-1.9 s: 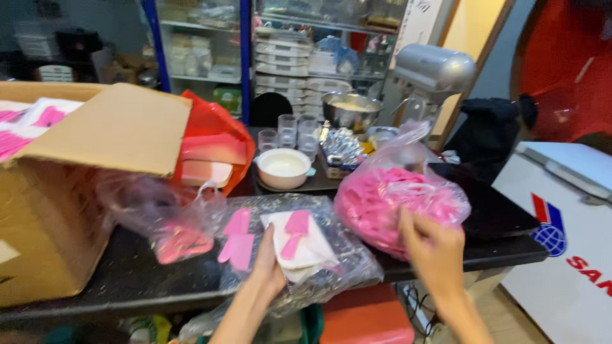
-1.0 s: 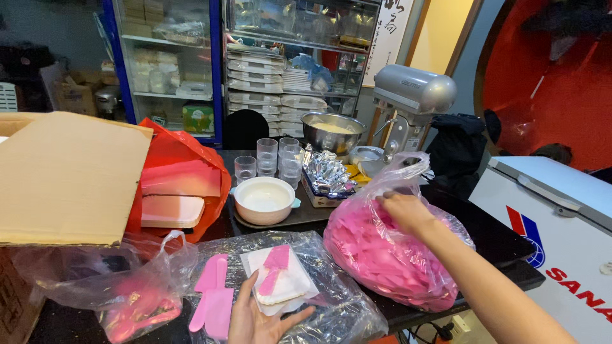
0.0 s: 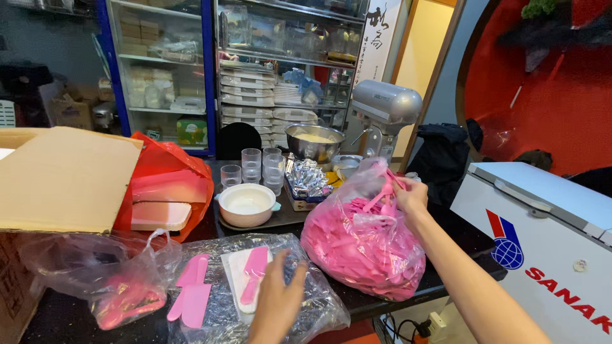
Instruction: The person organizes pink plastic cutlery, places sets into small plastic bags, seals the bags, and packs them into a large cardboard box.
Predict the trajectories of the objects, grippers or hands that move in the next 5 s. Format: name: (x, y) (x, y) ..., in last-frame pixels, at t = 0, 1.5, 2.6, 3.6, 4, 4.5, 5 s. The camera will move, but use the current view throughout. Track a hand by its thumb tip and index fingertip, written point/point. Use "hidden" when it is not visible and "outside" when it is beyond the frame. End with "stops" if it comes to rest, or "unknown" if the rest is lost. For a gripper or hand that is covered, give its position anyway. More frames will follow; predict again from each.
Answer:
bunch of pink plastic sporks: (387, 188) (294, 268) (269, 263) (271, 294) (277, 314) outside outside
left hand: (305, 265)/(291, 252) (291, 228)/(285, 247) (259, 237)/(258, 240) (197, 249)/(218, 246) (204, 296)/(228, 289) outside outside
right hand: (390, 181)/(391, 178) (293, 244)/(290, 237) (280, 259)/(279, 250) (273, 274)/(270, 266) (282, 294)/(280, 285) outside outside

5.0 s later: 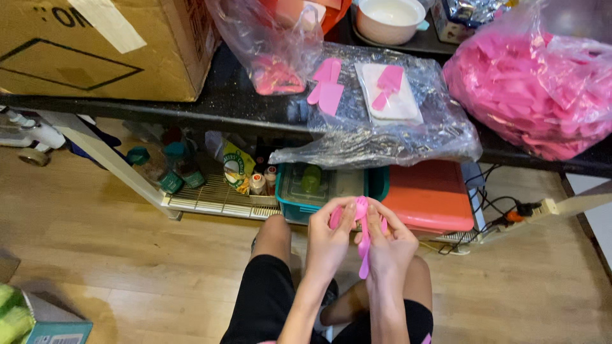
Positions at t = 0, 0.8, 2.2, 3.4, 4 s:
bunch of pink plastic sporks: (361, 225) (340, 236) (385, 243) (377, 279) (274, 288)
left hand: (354, 209)/(361, 206) (342, 231)/(354, 237) (387, 234)/(386, 245) (366, 291)/(368, 276) (293, 269)/(294, 254)
right hand: (368, 211)/(368, 204) (386, 234)/(382, 225) (404, 215)/(393, 215) (402, 227)/(368, 210) (279, 226)/(253, 235)

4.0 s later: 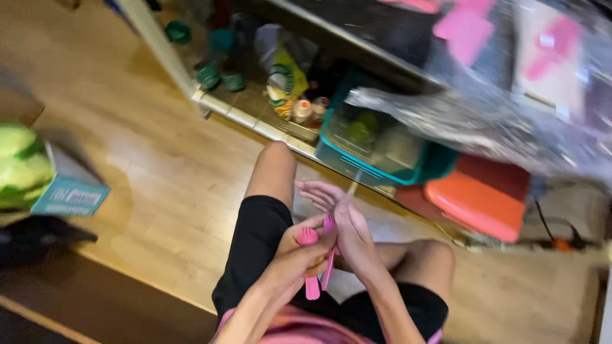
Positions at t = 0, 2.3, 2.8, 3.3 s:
bunch of pink plastic sporks: (316, 256) (176, 150) (291, 178) (399, 204)
left hand: (338, 239)/(342, 221) outside unknown

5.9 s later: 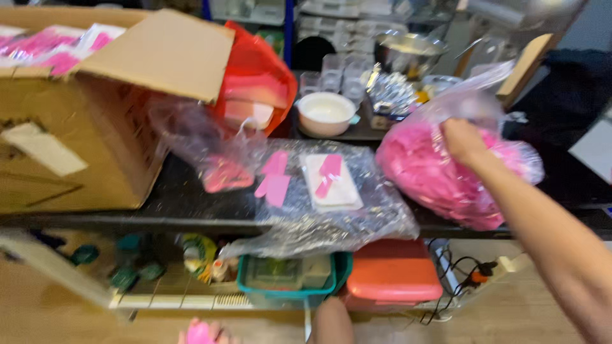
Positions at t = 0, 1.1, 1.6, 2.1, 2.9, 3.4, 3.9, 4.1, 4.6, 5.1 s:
bunch of pink plastic sporks: (200, 333) outside (252, 286) (266, 268) (315, 253) (305, 299) (230, 315) (233, 309) (233, 321) (243, 315)
handful of pink plastic sporks: hidden (469, 128) (515, 100) (546, 127) outside (345, 232) (318, 255) (309, 280) (313, 289) (300, 300)
left hand: (178, 335)/(193, 318) (181, 341)/(194, 333) (236, 275)/(247, 265) (264, 256)/(273, 253) (307, 228)/(322, 226) (349, 262)/(353, 285) (247, 280)/(254, 268) (240, 277)/(253, 271) (211, 277)/(233, 276) (235, 281)/(250, 293)
right hand: (447, 136)/(445, 140) (480, 133)/(480, 128) (521, 110)/(516, 111) (551, 133)/(545, 132) outside (364, 252)/(356, 229) (326, 280)/(315, 264) (316, 299)/(303, 289) (315, 307)/(309, 300) (300, 315)/(293, 311)

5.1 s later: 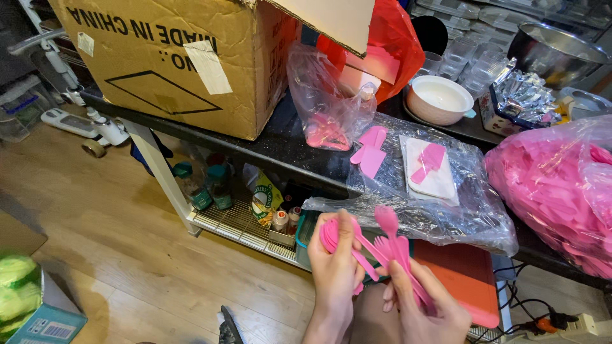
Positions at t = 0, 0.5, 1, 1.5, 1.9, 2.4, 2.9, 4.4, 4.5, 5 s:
clear packet with white napkins and pink cake server: (428, 168) (428, 168) (428, 168) (428, 168) (428, 168) (428, 168) (428, 168) (435, 141) (441, 146) (429, 168)
bunch of pink plastic sporks: (342, 248) (338, 249) (349, 256) (309, 254) (353, 248) (442, 223) (493, 223) (502, 232) (514, 221) (486, 213)
handful of pink plastic sporks: (399, 253) (414, 253) hidden hidden hidden hidden hidden hidden hidden hidden
left hand: (343, 217)/(351, 233) (317, 214)/(341, 226) (328, 216)/(347, 230) (291, 216)/(308, 228) (322, 215)/(345, 220) (392, 196)/(410, 202) (442, 179)/(444, 189) (419, 140)/(407, 134) (421, 144)/(409, 138) (412, 175)/(395, 166)
right hand: (397, 266)/(389, 261) (408, 262)/(415, 253) (369, 289)/(370, 270) outside (526, 203)/(536, 189) (465, 214)/(471, 203) (528, 235)/(536, 229) (520, 239)/(532, 226) (543, 233)/(551, 221) (526, 235)/(531, 234)

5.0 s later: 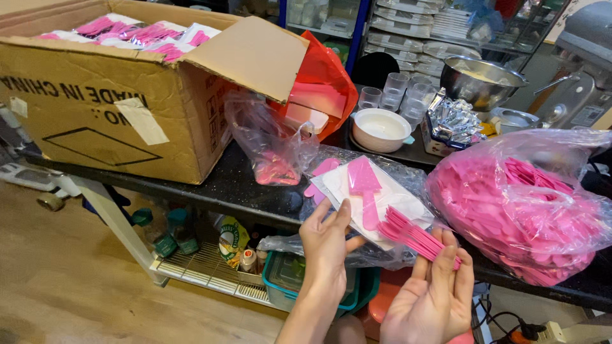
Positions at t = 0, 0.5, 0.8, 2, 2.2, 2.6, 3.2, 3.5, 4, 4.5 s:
clear packet with white napkins and pink cake server: (369, 197) (346, 197) (340, 197) (338, 204) (337, 204) (305, 211) (310, 222) (309, 229) (313, 230) (303, 240)
bunch of pink plastic sporks: (416, 238) (390, 233) (378, 233) (369, 231) (365, 232) (348, 255) (354, 253) (360, 250) (337, 250) (321, 253)
left hand: (349, 207)/(338, 198) (326, 211)/(306, 207) (319, 212)/(302, 209) (320, 222)/(305, 217) (323, 221)/(317, 210) (300, 207)/(327, 193) (291, 214)/(337, 198) (288, 215)/(329, 197) (296, 223)/(348, 213) (282, 226)/(327, 215)
right hand: (450, 256)/(456, 254) (406, 250)/(417, 253) (392, 254)/(404, 250) (386, 251)/(396, 244) (383, 258)/(384, 254) (370, 278)/(375, 270) (374, 279)/(372, 267) (379, 289)/(375, 262) (350, 283)/(357, 262) (334, 284)/(352, 252)

